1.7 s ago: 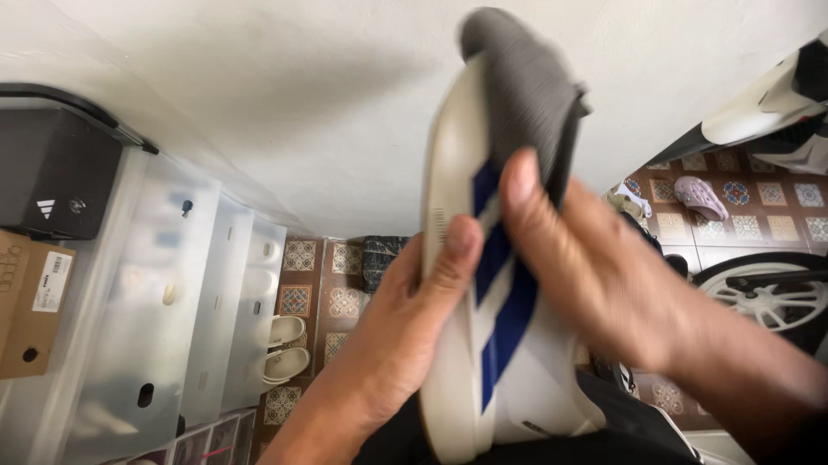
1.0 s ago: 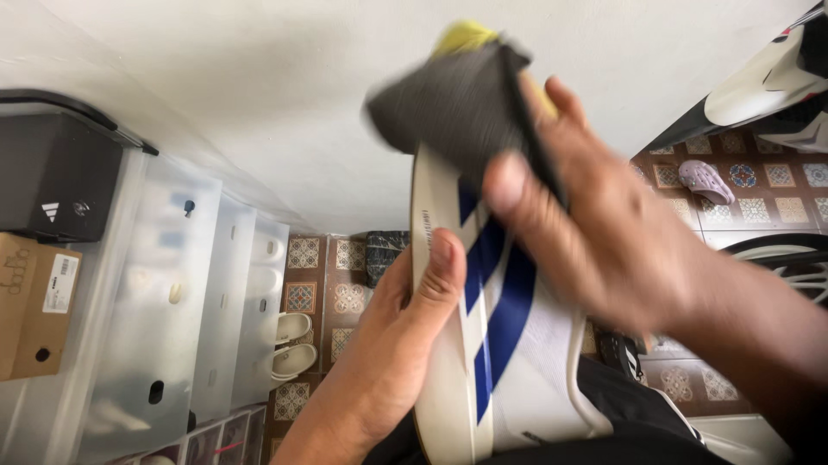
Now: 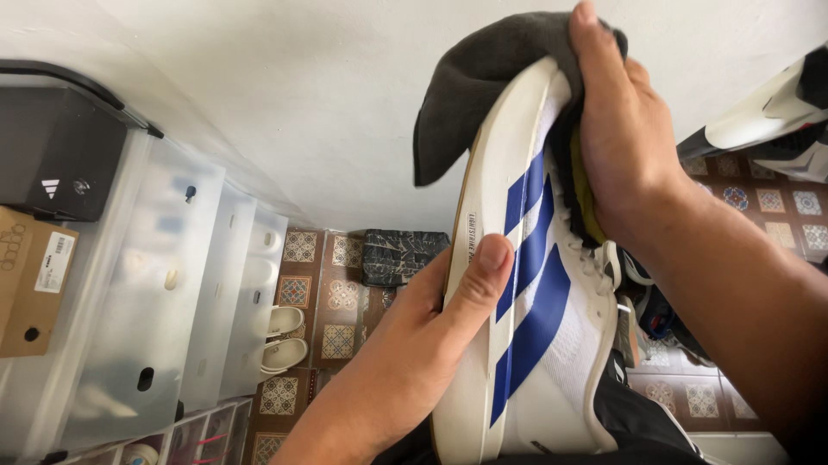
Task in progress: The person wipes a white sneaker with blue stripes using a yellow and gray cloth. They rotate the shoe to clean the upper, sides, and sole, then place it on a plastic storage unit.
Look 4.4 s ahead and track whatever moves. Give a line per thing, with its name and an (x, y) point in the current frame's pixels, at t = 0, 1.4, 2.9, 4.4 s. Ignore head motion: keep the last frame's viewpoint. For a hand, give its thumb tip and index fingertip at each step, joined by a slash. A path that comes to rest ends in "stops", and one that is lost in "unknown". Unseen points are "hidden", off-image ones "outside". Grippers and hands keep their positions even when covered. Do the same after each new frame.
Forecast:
white sneaker with blue stripes: (530, 271) (489, 296) (502, 303) (466, 237)
yellow and gray cloth: (511, 71) (488, 110) (437, 113) (566, 124)
left hand: (490, 240)/(477, 245) (349, 189)/(470, 151) (345, 199)/(464, 162) (449, 168)/(512, 163)
right hand: (595, 15)/(557, 50) (504, 220)/(462, 177) (491, 159)/(488, 148) (600, 282)/(534, 152)

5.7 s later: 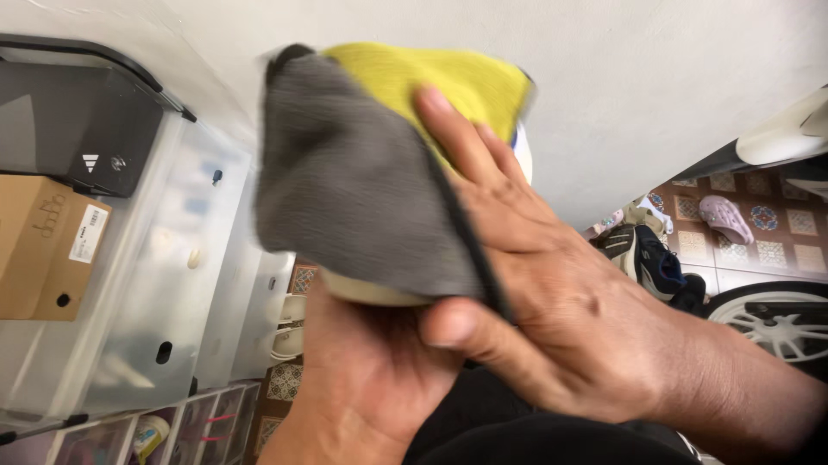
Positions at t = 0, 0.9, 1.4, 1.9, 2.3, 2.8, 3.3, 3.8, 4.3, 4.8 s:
white sneaker with blue stripes: (375, 287) (454, 346) (445, 254) (436, 260) (411, 228) (457, 223) (479, 232) (516, 252) (482, 263) (510, 264)
yellow and gray cloth: (382, 161) (455, 181) (526, 77) (474, 75) (508, 130) (500, 72) (514, 79) (530, 86) (540, 114) (475, 41)
left hand: (358, 197)/(447, 182) (420, 243)/(527, 240) (393, 222)/(502, 229) (399, 213)/(510, 221) (350, 204)/(438, 191) (373, 200)/(451, 193) (436, 209)/(459, 197) (488, 248)/(454, 219) (399, 155)/(426, 144) (430, 157)/(457, 123)
right hand: (437, 319)/(406, 160) (633, 139)/(608, 110) (594, 109)/(584, 124) (558, 85)/(539, 143) (551, 189)/(529, 213) (547, 124)/(499, 157) (539, 68)/(494, 124) (475, 93)/(471, 139) (481, 158)/(534, 202) (505, 115)/(511, 85)

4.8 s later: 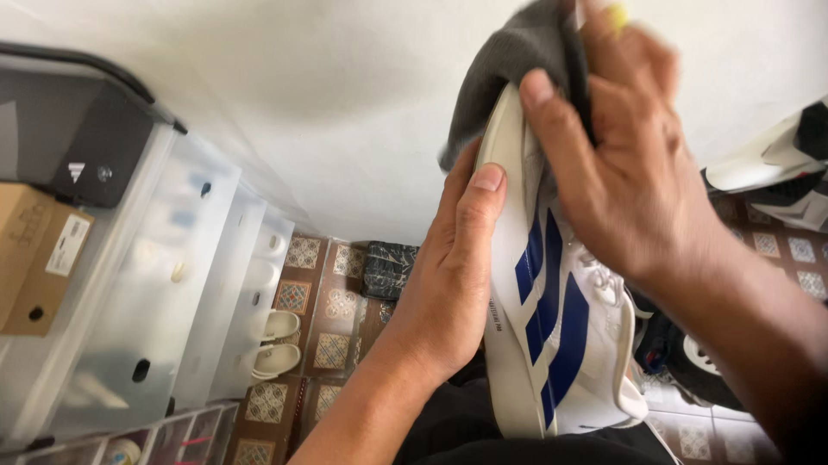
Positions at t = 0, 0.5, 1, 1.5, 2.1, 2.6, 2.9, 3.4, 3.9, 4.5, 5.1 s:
white sneaker with blue stripes: (550, 278) (577, 286) (570, 276) (568, 272) (557, 293) (554, 291) (559, 276) (549, 289) (550, 285) (561, 277) (563, 267)
yellow and gray cloth: (524, 58) (508, 93) (486, 97) (513, 81) (506, 111) (498, 93) (496, 86) (503, 100) (529, 106) (514, 88) (481, 101)
left hand: (484, 170)/(493, 136) (527, 166)/(505, 138) (506, 160)/(497, 136) (528, 163)/(478, 141) (504, 161)/(470, 143) (521, 168)/(458, 146) (521, 166)/(475, 144) (510, 159)/(461, 149) (526, 161)/(478, 147) (526, 161)/(481, 144) (523, 174)/(464, 157)
right hand: (552, 132)/(551, 103) (568, 113)/(559, 103) (562, 119)/(556, 154) (587, 114)/(576, 145) (543, 164)/(543, 112) (518, 132)/(520, 99) (547, 112)/(557, 136) (544, 155)/(551, 137) (560, 158)/(568, 132) (564, 140)/(564, 171) (550, 95)/(572, 173)

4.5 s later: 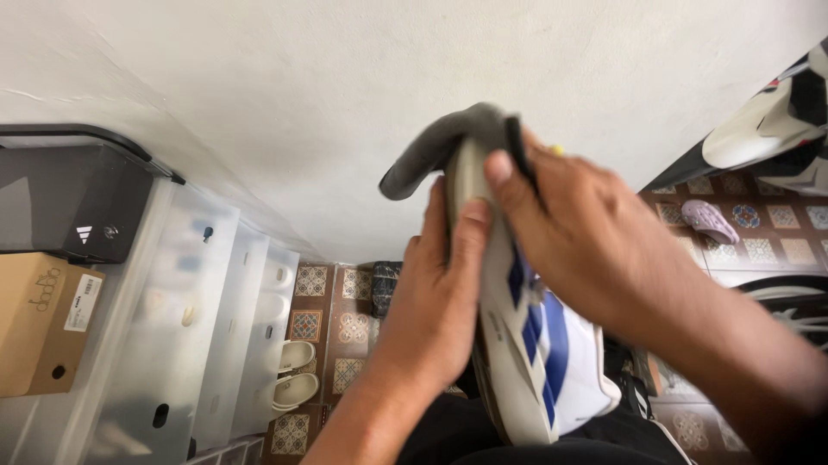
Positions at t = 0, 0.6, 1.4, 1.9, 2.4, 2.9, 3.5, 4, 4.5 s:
white sneaker with blue stripes: (528, 304) (528, 294) (487, 330) (530, 289) (537, 285) (550, 282) (533, 285) (529, 286) (522, 277)
yellow and gray cloth: (459, 136) (431, 151) (456, 168) (471, 119) (406, 259) (545, 94) (505, 100) (489, 103) (554, 173)
left hand: (473, 204)/(445, 184) (471, 216)/(432, 197) (436, 213)/(439, 176) (476, 218)/(449, 187) (473, 220)/(468, 171) (492, 214)/(483, 167) (468, 220)/(444, 185) (464, 218)/(441, 187) (464, 217)/(452, 166)
right hand: (507, 180)/(522, 201) (490, 141)/(526, 204) (452, 241)/(491, 255) (508, 116)/(538, 210) (543, 152)/(551, 196) (560, 127)/(550, 187) (515, 142)/(546, 214) (508, 115)/(520, 190) (550, 164)/(525, 212)

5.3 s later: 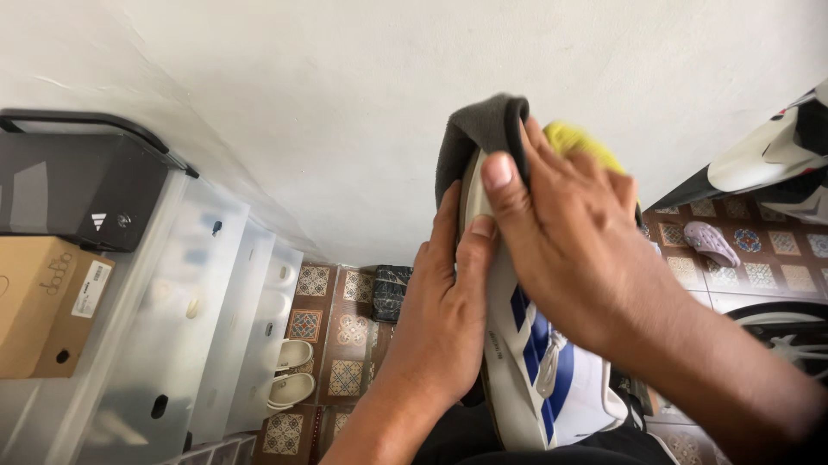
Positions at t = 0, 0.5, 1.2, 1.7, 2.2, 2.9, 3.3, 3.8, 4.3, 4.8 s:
white sneaker with blue stripes: (528, 316) (527, 302) (513, 294) (512, 291) (501, 325) (503, 298) (501, 314) (497, 314) (486, 289) (482, 289)
yellow and gray cloth: (502, 136) (497, 134) (519, 167) (529, 168) (503, 196) (509, 202) (508, 193) (506, 217) (498, 214) (496, 227)
left hand: (477, 217)/(455, 189) (466, 217)/(446, 180) (453, 219)/(438, 185) (455, 217)/(441, 189) (435, 217)/(426, 195) (439, 222)/(429, 196) (444, 222)/(429, 197) (440, 222)/(424, 202) (432, 220)/(416, 206) (428, 225)/(423, 203)
right hand: (500, 183)/(510, 152) (506, 209)/(543, 270) (516, 208)/(523, 247) (510, 196)/(520, 220) (452, 270)/(475, 260) (498, 230)/(518, 271) (466, 238)/(484, 261) (462, 272)/(502, 262) (471, 297)/(519, 274) (478, 308)/(519, 291)

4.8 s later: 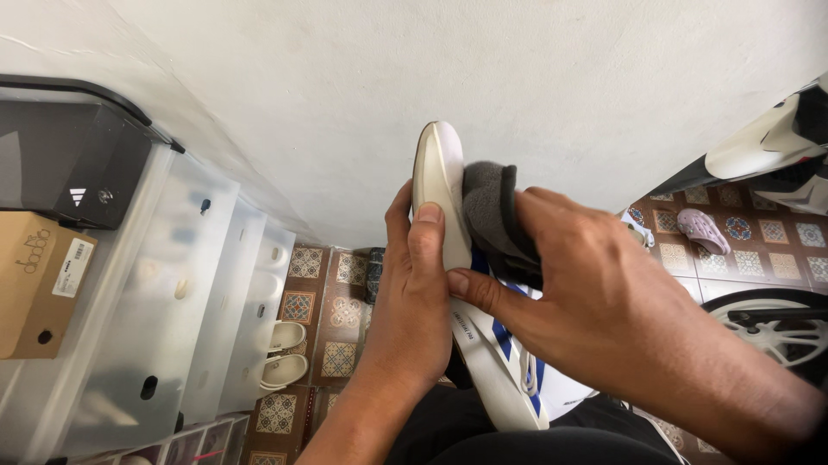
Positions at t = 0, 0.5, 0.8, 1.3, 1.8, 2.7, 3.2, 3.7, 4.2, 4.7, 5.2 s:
white sneaker with blue stripes: (479, 278) (477, 273) (470, 266) (469, 267) (467, 267) (467, 273) (472, 296) (485, 303) (493, 341) (487, 349) (494, 362)
yellow and gray cloth: (494, 213) (495, 193) (494, 219) (487, 209) (482, 215) (478, 201) (489, 206) (472, 166) (474, 174) (475, 175) (478, 187)
left hand: (424, 210)/(418, 188) (425, 208)/(419, 187) (420, 212)/(418, 185) (421, 209)/(418, 185) (421, 210)/(417, 190) (421, 209)/(419, 190) (421, 206)/(427, 182) (432, 202)/(436, 170) (455, 213)/(450, 164) (432, 208)/(440, 170) (437, 206)/(450, 175)
right hand: (474, 297)/(515, 280) (441, 272)/(476, 221) (456, 284)/(498, 248) (444, 267)/(482, 228) (437, 273)/(486, 253) (438, 269)/(470, 191) (476, 271)/(483, 260) (481, 239)/(470, 178) (455, 245)/(492, 164) (449, 244)/(504, 172) (454, 314)/(456, 250)

